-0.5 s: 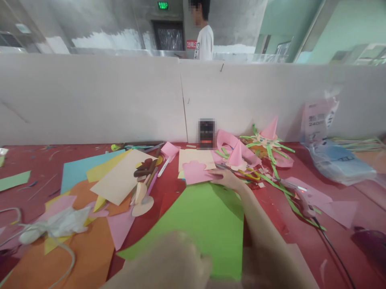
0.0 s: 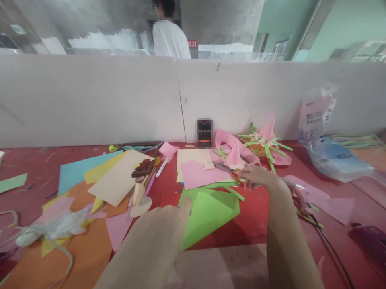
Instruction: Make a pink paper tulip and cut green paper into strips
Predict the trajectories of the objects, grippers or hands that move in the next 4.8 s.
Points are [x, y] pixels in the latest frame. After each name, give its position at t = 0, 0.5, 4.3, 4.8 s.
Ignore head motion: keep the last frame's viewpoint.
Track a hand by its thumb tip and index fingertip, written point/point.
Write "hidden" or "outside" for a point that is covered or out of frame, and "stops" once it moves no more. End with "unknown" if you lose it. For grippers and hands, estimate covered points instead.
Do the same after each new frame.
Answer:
large green paper sheet: [206, 212] [203, 209] [213, 186] [218, 182]
left hand: [158, 237]/[172, 221] [162, 210]/[166, 210] [143, 189]/[145, 188] [144, 194]/[146, 194]
right hand: [215, 176]/[219, 183] [210, 184]/[218, 190] [235, 188]/[237, 195] [248, 191]/[245, 189]

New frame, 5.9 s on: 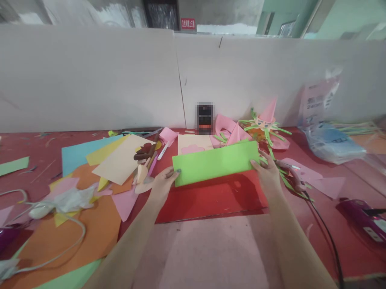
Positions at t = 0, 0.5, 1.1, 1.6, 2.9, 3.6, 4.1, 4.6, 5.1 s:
large green paper sheet: [215, 163] [214, 164] [213, 163] [204, 144] [231, 156] [230, 157] [227, 161] [230, 160] [235, 152]
left hand: [160, 173]/[159, 169] [159, 174]/[158, 171] [158, 172]/[156, 171] [151, 169]/[148, 166] [176, 173]/[176, 174] [173, 175]/[174, 179] [173, 175]/[173, 182] [173, 176]/[174, 182] [173, 173]/[173, 178]
right hand: [231, 162]/[236, 154] [229, 165]/[229, 159] [227, 164]/[229, 169] [225, 165]/[227, 165] [191, 173]/[193, 166] [190, 174]/[192, 169] [192, 176]/[194, 171] [193, 178]/[196, 175] [197, 174]/[199, 172]

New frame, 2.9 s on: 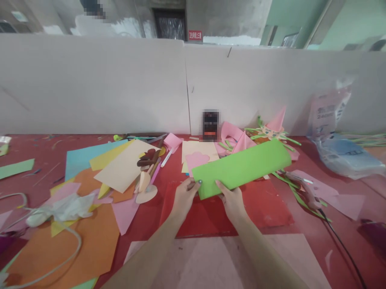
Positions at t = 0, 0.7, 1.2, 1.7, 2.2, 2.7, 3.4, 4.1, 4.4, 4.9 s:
large green paper sheet: [241, 168] [240, 168] [237, 172] [240, 172] [245, 163] [238, 163] [250, 166] [261, 171] [255, 172] [259, 173]
left hand: [182, 184]/[181, 184] [178, 185]/[180, 189] [178, 185]/[179, 192] [179, 186]/[180, 193] [178, 183]/[178, 188] [177, 182]/[175, 186] [182, 185]/[182, 187] [189, 202]/[188, 200] [191, 202]/[189, 202] [192, 202]/[189, 204]
right hand: [197, 183]/[200, 176] [197, 185]/[199, 179] [198, 186]/[201, 180] [199, 189]/[202, 185] [204, 185]/[206, 183] [205, 184]/[204, 178] [201, 188]/[198, 183] [206, 200]/[209, 190] [209, 202]/[213, 188] [210, 201]/[215, 188]

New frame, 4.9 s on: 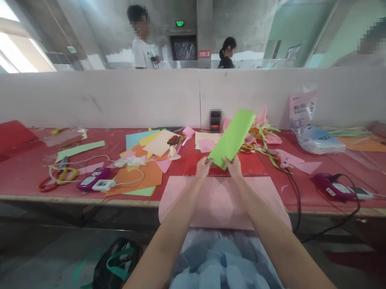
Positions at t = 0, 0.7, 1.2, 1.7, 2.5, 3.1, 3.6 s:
large green paper sheet: [232, 140] [233, 139] [231, 137] [225, 140] [226, 142] [225, 138] [224, 138]
right hand: [203, 159]/[208, 154] [201, 163]/[204, 159] [201, 163]/[204, 161] [204, 162]/[206, 163] stops

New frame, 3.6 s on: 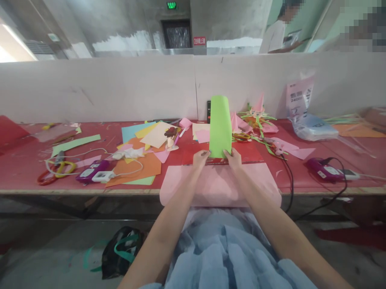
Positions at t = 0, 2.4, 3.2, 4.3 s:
large green paper sheet: [220, 127] [221, 124] [219, 128] [218, 136]

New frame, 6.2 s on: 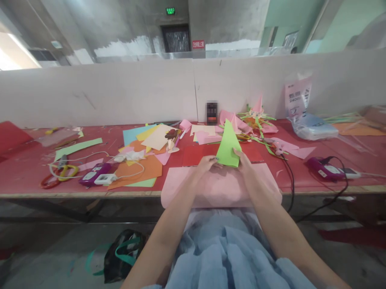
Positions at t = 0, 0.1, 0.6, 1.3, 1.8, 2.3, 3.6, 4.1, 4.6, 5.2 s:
large green paper sheet: [229, 147] [229, 146] [233, 140] [220, 139] [219, 138] [222, 141] [226, 144] [227, 145] [233, 142] [239, 140]
left hand: [197, 161]/[200, 161] [198, 161]/[201, 161] [199, 161]/[201, 162] [191, 154]/[193, 154] [190, 154]/[193, 153] [193, 155]/[194, 156] [195, 158]/[197, 159] [197, 158]/[198, 160] [200, 162]/[200, 163] [200, 164]/[202, 164]
right hand: [217, 156]/[214, 153] [218, 154]/[213, 152] [217, 148]/[214, 145] [204, 151]/[203, 152] [206, 149]/[203, 151] [208, 149]/[205, 150] [214, 147]/[210, 148] unknown

